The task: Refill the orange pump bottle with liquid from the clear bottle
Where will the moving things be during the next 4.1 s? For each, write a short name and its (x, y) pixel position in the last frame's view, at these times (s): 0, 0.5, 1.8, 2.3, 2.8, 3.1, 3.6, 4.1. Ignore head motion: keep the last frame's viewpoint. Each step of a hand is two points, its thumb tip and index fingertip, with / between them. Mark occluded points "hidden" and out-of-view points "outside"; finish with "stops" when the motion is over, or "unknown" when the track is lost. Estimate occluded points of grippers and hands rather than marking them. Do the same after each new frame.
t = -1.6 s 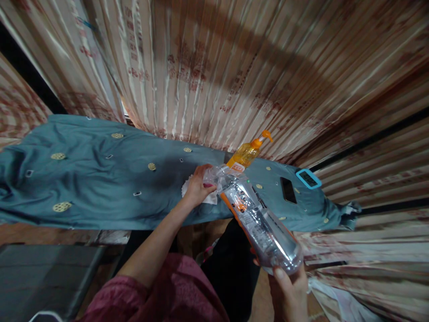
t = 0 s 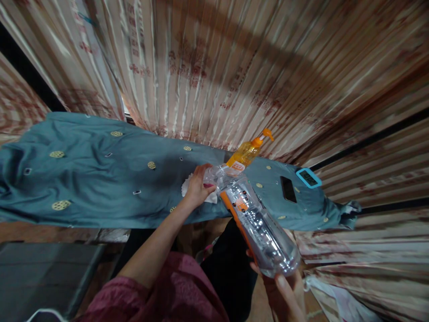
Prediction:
right hand: (276, 266)/(279, 239) (275, 268)/(275, 244) (272, 262)/(272, 242) (274, 268)/(276, 241) (272, 270)/(272, 247) (272, 265)/(273, 241) (271, 268)/(276, 243) (267, 270)/(275, 246)

